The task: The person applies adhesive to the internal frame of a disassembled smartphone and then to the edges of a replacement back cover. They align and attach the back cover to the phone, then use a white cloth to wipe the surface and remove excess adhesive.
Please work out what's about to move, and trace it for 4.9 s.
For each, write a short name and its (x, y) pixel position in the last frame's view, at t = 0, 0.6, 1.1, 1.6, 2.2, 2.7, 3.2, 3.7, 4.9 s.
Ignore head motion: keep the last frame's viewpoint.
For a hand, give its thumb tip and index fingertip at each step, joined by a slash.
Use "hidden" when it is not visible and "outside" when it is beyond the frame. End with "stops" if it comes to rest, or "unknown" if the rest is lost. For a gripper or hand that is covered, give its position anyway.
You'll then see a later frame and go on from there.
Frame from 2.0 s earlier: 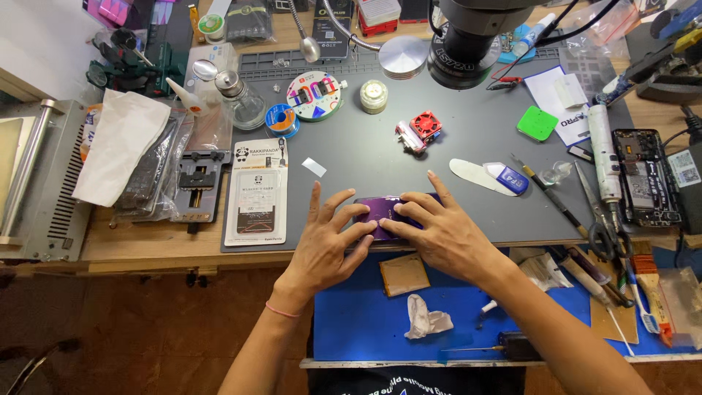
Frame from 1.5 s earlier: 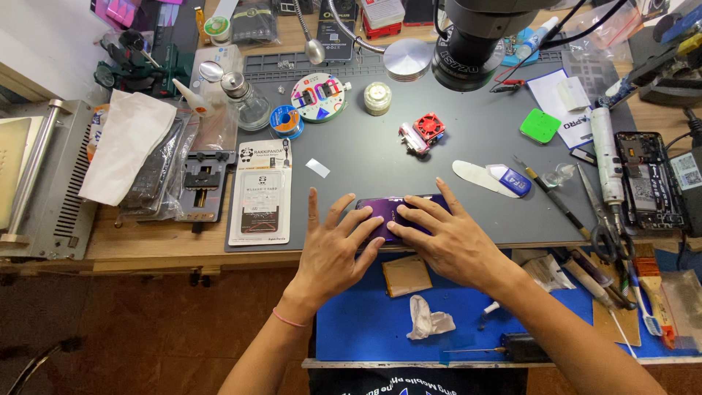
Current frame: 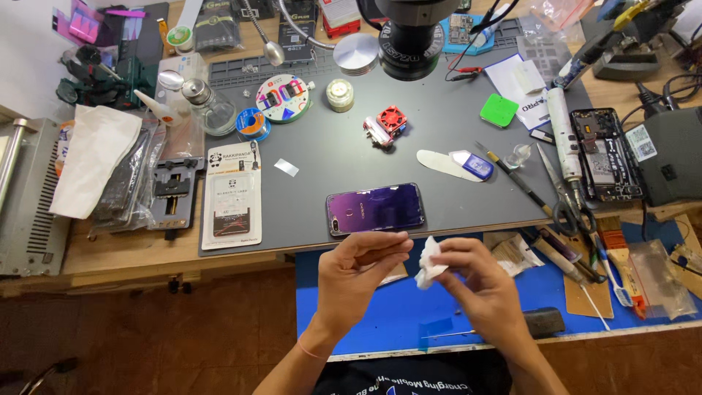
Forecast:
small crumpled white cloth: (430, 263) (454, 253) (312, 189) hidden hidden (234, 135) (411, 178) (370, 189) (424, 204)
left hand: (404, 260)/(400, 239) (421, 259)/(424, 256) (315, 257)/(326, 248) (242, 281)/(253, 276) (232, 275)/(243, 251) (241, 277)/(270, 286) (390, 237)/(381, 218) (403, 244)/(387, 212) (393, 210)/(393, 202)
right hand: (436, 275)/(432, 261) (466, 260)/(466, 241) (326, 195)/(315, 177) (208, 90)/(210, 90) (202, 90)/(201, 90) (245, 128)/(232, 123) (421, 189)/(415, 176) (377, 192)/(376, 192) (417, 213)/(426, 212)

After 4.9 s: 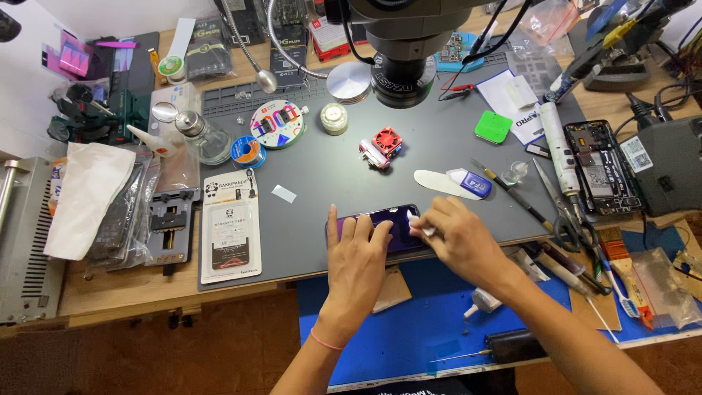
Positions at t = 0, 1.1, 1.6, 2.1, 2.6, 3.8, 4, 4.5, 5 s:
small crumpled white cloth: (418, 224) (371, 244) (362, 248) (356, 247) (425, 232) (317, 233) (315, 235) (323, 224) (331, 217)
left hand: (388, 232)/(387, 224) (372, 236)/(383, 215) (366, 239)/(351, 183) (366, 238)/(349, 186) (374, 251)/(385, 231) (417, 288)/(395, 242) (419, 290)/(396, 241) (415, 283)/(396, 250) (413, 285)/(398, 244)
right hand: (412, 233)/(421, 231) (378, 252)/(377, 254) (370, 259)/(370, 261) (360, 262)/(359, 261) (428, 241)/(425, 237) (328, 235)/(324, 240) (329, 232)/(323, 239) (322, 228)/(326, 226) (325, 222)/(328, 220)

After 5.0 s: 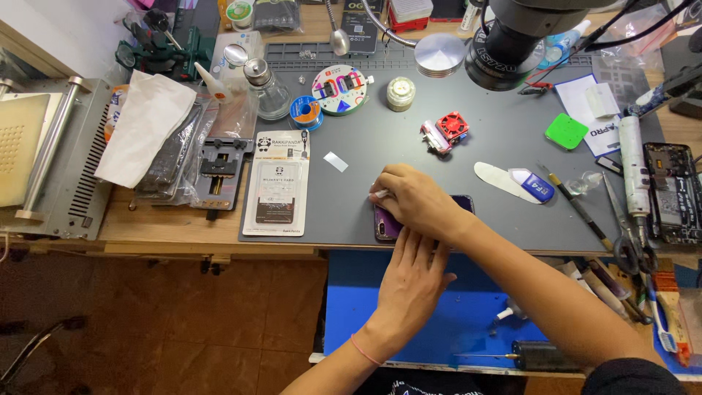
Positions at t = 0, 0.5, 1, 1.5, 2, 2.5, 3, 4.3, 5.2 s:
small crumpled white cloth: (380, 193) (494, 195) (457, 220) (423, 202) (387, 222) (382, 193) (384, 188) (379, 231) (447, 234)
left hand: (452, 276)/(447, 231) (456, 264)/(448, 226) (411, 219)/(410, 190) (352, 192)/(357, 200) (351, 207)/(369, 193) (341, 205)/(357, 189) (344, 207)/(355, 188) (383, 204)/(386, 197) (382, 206)/(382, 196)
right hand: (373, 197)/(376, 196) (493, 198)/(491, 194) (458, 228)/(456, 226) (430, 216)/(426, 217) (393, 227)/(392, 229) (389, 198)/(390, 201) (383, 192)/(385, 190) (382, 240)/(375, 235) (448, 246)/(442, 239)

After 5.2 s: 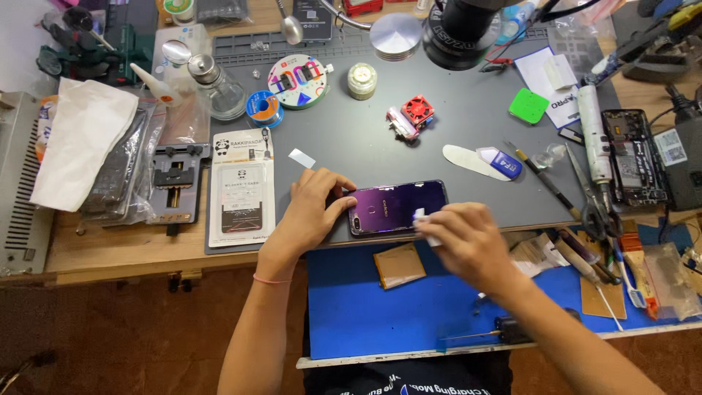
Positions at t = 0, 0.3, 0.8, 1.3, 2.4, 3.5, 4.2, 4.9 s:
small crumpled white cloth: (423, 223) (407, 225) (449, 215) (447, 193) (378, 269) (439, 272) (424, 274) (425, 267)
left hand: (355, 201)/(355, 191) (355, 201)/(353, 191) (420, 217)/(421, 206) (422, 216)/(420, 204) (396, 202)/(419, 190) (426, 270)/(435, 248) (416, 273)/(416, 273) (404, 272)/(407, 254)
right hand: (425, 234)/(419, 229) (410, 233)/(403, 228) (444, 223)/(446, 219) (437, 188)/(448, 195) (383, 279)/(379, 277) (429, 280)/(432, 272) (427, 290)/(428, 275) (458, 256)/(453, 248)

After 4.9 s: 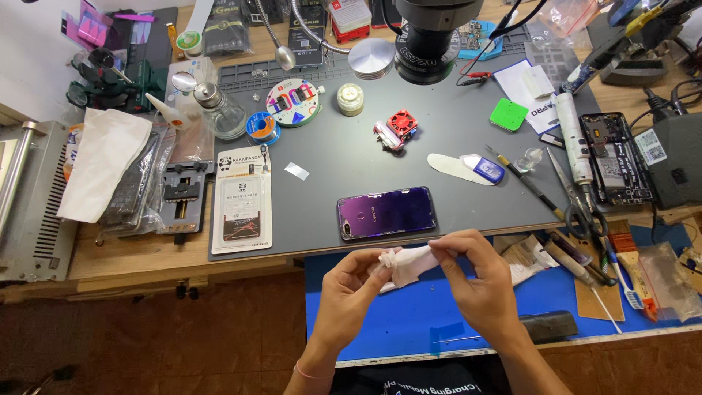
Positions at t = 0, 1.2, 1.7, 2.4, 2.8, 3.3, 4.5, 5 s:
small crumpled white cloth: (408, 264) (405, 281) (422, 204) (366, 210) (403, 189) (417, 192) (344, 209) (341, 198)
left hand: (388, 269)/(392, 253) (390, 267)/(403, 261) (367, 241)/(369, 223) (362, 225)/(358, 205) (364, 226)/(362, 202) (382, 226)/(366, 198) (318, 219)/(325, 188) (327, 220)/(325, 190)
right hand: (438, 253)/(432, 246) (406, 290)/(408, 282) (422, 211)/(420, 193) (367, 226)/(363, 217) (398, 203)/(395, 187) (415, 200)/(411, 193) (344, 231)/(344, 220) (340, 212)/(343, 205)

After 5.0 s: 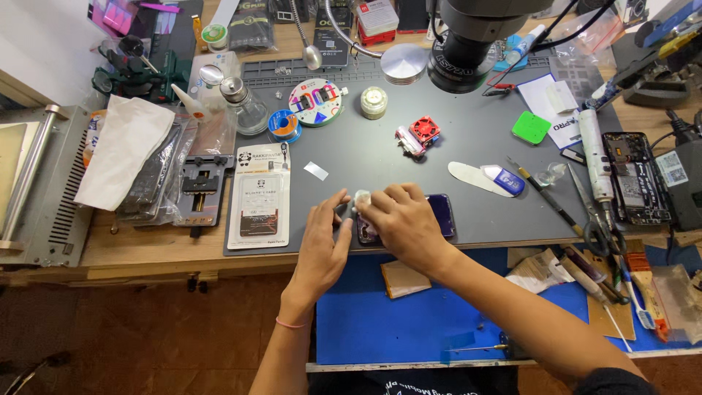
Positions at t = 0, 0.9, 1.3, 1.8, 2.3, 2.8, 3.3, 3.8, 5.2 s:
small crumpled white cloth: (362, 201) (409, 221) (395, 228) (443, 212) (440, 207) (439, 194) (357, 203) (460, 197) (470, 235)
left hand: (347, 222)/(346, 192) (365, 220)/(373, 207) (372, 224)/(377, 213) (430, 223)/(428, 191) (427, 225)/(425, 191) (445, 251)/(426, 211) (441, 279)/(421, 236) (425, 251)/(420, 227) (382, 214)/(363, 190)
right hand: (360, 215)/(363, 208) (414, 234)/(402, 224) (399, 241)/(388, 230) (442, 217)/(439, 208) (433, 213)/(436, 210) (433, 198)/(432, 191) (351, 206)/(356, 203) (458, 205)/(455, 198) (469, 242)/(470, 237)

